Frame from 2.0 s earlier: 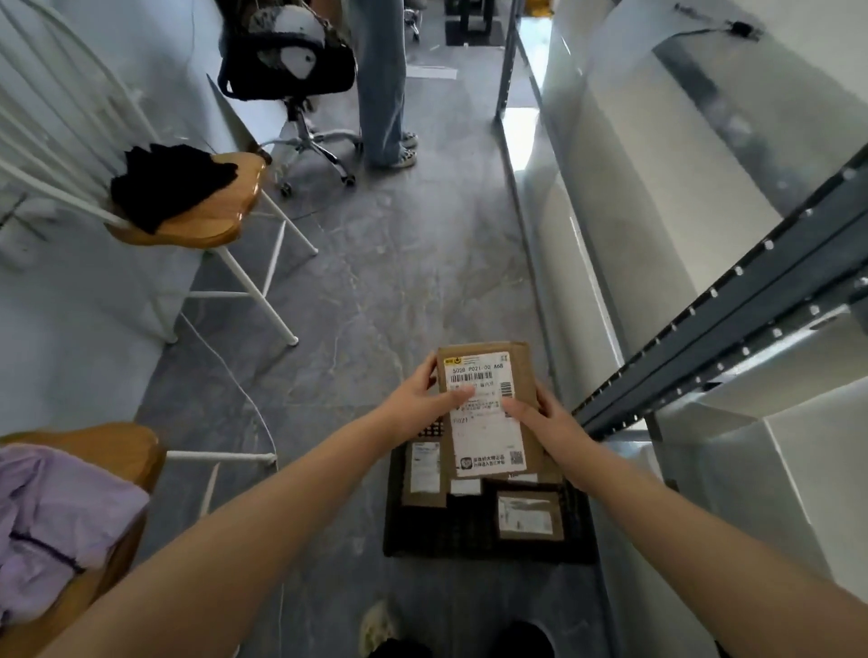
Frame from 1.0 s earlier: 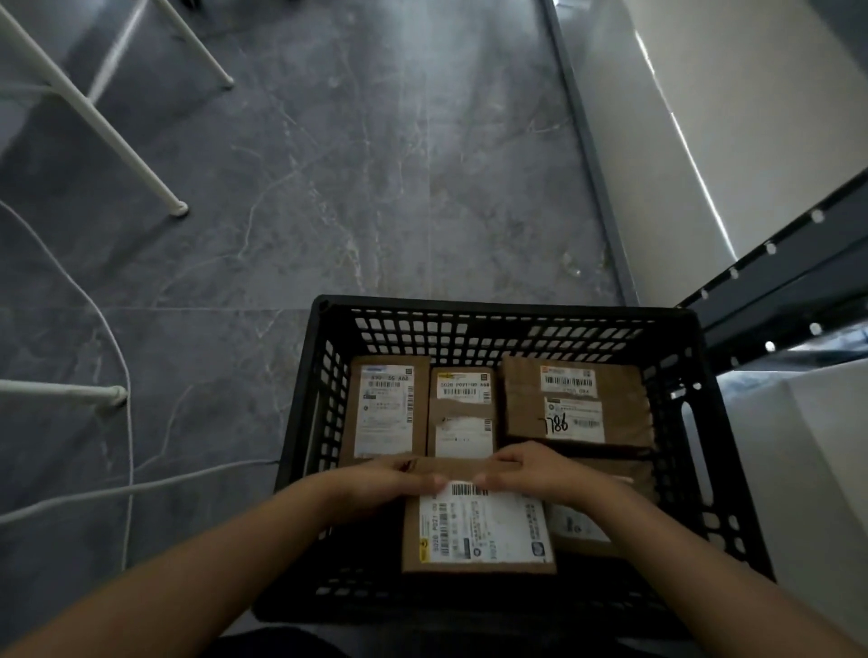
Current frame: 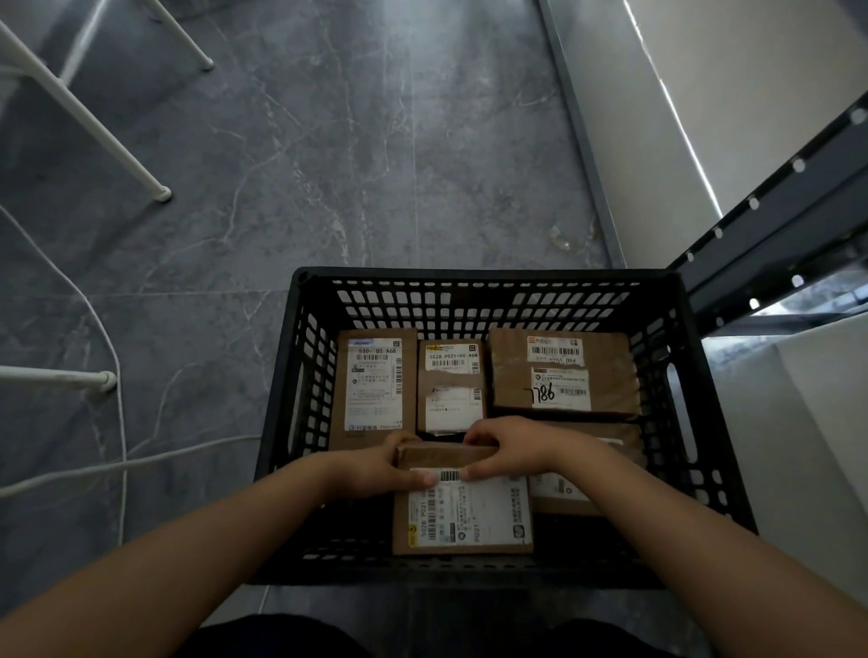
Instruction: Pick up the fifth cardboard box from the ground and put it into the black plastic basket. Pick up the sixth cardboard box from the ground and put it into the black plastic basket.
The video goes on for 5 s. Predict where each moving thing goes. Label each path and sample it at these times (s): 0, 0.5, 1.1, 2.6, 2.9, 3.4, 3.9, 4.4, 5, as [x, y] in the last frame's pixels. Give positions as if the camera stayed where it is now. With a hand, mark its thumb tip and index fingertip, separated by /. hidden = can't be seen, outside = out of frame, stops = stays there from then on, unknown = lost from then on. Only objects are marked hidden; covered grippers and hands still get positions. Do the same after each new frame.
cardboard box with yellow-cornered white label: [462, 502] [462, 502] [381, 377] [372, 361] [368, 373] [368, 373] [368, 373] hidden hidden
left hand: [440, 479]/[427, 440] [430, 481]/[408, 437] [359, 341]/[319, 324] [353, 351]/[344, 314] [414, 301]/[407, 263] unknown
right hand: [459, 473]/[459, 442] [458, 479]/[450, 443] [400, 365]/[416, 359] [430, 364]/[435, 351] [508, 327]/[504, 327] unknown

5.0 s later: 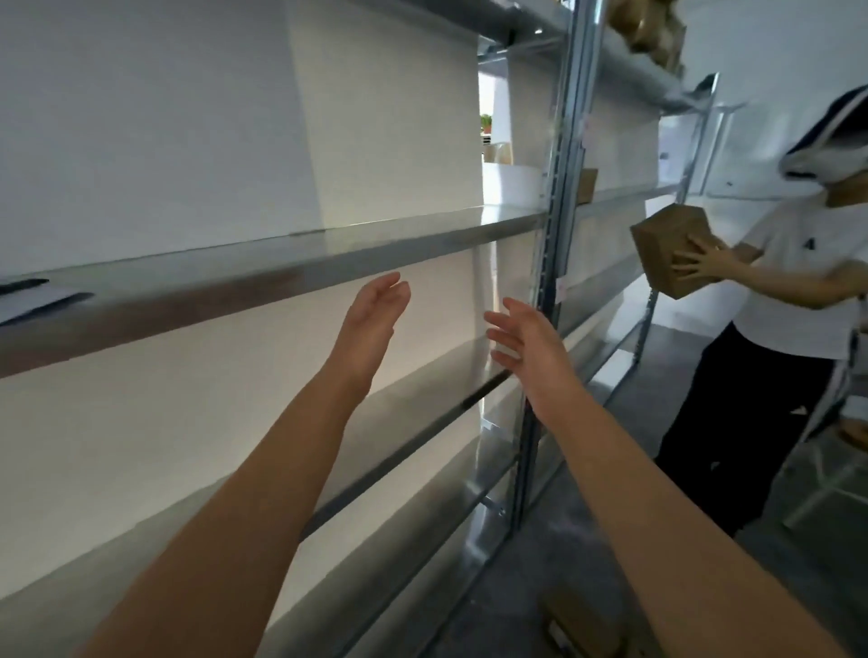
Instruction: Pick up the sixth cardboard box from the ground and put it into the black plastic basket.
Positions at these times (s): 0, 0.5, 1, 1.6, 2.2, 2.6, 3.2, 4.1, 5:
larger cardboard box with red and purple print: hidden [582, 631] [582, 631] [582, 631] [582, 631] [582, 631] [585, 634] [688, 374] [697, 260]
left hand: [406, 285]/[403, 273] [500, 311]/[504, 302] [604, 364]/[601, 350] [735, 444]/[730, 420] [646, 449]/[647, 438] [593, 530]/[588, 529] [574, 587]/[572, 597] [652, 355]/[635, 357] [641, 226]/[656, 242]
right hand: [510, 306]/[500, 301] [633, 331]/[637, 328] [739, 416]/[755, 408] [843, 479]/[856, 474] [685, 466]/[694, 467] [648, 572]/[648, 578] [612, 633]/[608, 635] [739, 407]/[734, 405] [764, 270]/[739, 264]

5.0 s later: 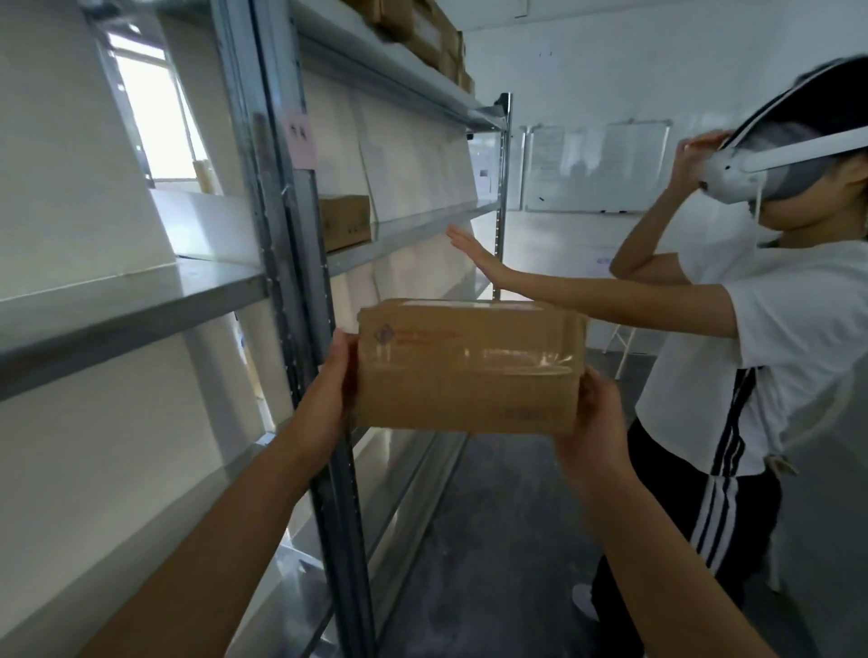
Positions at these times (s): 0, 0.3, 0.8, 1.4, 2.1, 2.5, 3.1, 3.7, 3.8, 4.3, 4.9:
larger cardboard box with red and purple print: [469, 366] [453, 390] [328, 486] outside hidden hidden hidden hidden hidden hidden hidden
left hand: [347, 332]/[396, 345] [358, 355]/[394, 358] [226, 499]/[218, 447] unknown
right hand: [567, 372]/[533, 365] [553, 358]/[508, 358] [413, 435]/[397, 403] outside unknown

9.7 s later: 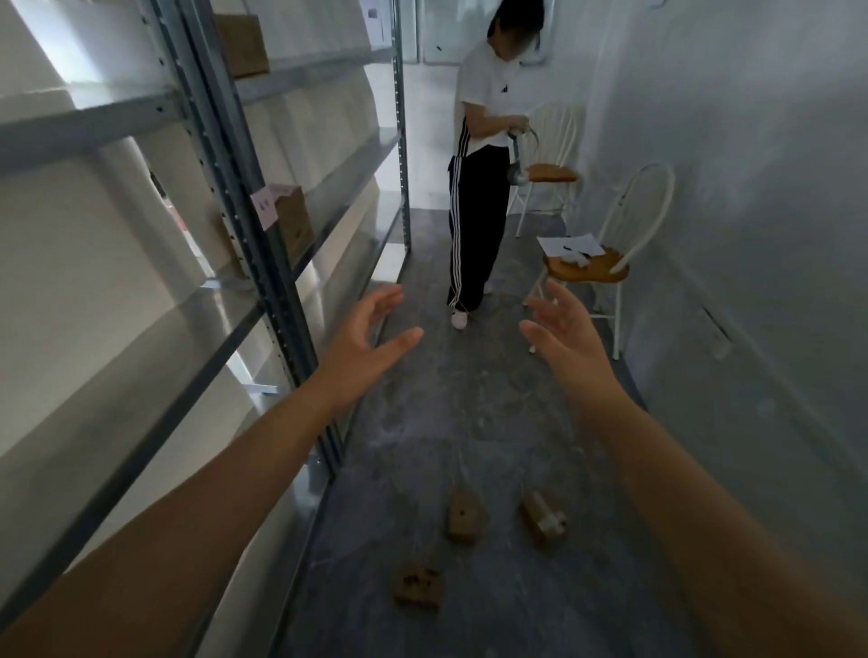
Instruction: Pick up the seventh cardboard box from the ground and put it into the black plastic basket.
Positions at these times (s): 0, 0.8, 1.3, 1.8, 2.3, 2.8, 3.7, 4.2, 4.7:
small cardboard box marked 7917: [464, 514] [464, 514] [464, 514] [464, 511] [480, 424] [453, 228] [375, 155] [231, 321] hidden
left hand: [421, 330]/[409, 288] [458, 307]/[452, 287] [461, 424]/[454, 413] [459, 502]/[447, 505] [462, 422]/[464, 423] [446, 227]/[452, 244] [337, 146]/[314, 130] [94, 296]/outside unknown
right hand: [521, 319]/[544, 278] [519, 321]/[534, 307] [492, 436]/[503, 425] [464, 507]/[475, 503] [483, 424]/[490, 423] [449, 235]/[476, 234] [368, 165]/[361, 111] [174, 243]/[103, 227] unknown

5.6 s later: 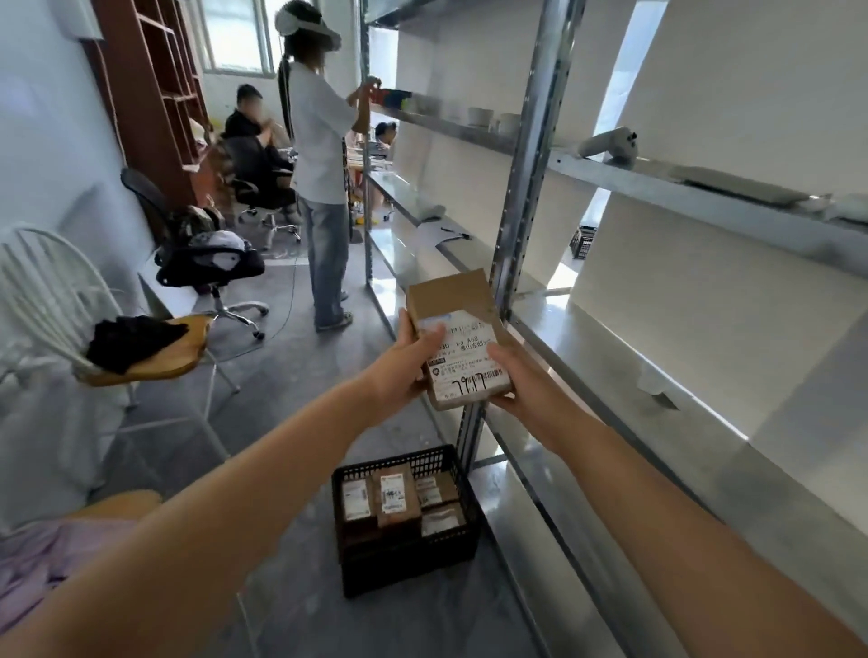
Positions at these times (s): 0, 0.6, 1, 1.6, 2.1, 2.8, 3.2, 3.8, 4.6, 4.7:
small cardboard box marked 7917: [458, 339] [443, 350] [440, 387] [436, 479] [430, 477] hidden hidden hidden hidden hidden
left hand: [449, 331]/[429, 305] [432, 351]/[421, 341] [432, 388]/[422, 379] [433, 476]/[426, 475] [430, 470]/[415, 469] [420, 274]/[410, 280] [410, 147]/[399, 147] [462, 94]/[449, 79] [639, 124]/[636, 89] [648, 143]/[648, 106]
right hand: [487, 350]/[475, 336] [455, 351]/[453, 342] [450, 387]/[449, 385] [443, 477]/[439, 481] [440, 470]/[445, 465] [434, 270]/[437, 270] [435, 155]/[444, 145] [514, 121]/[536, 105] [735, 123]/[803, 96] [746, 146]/[828, 116]

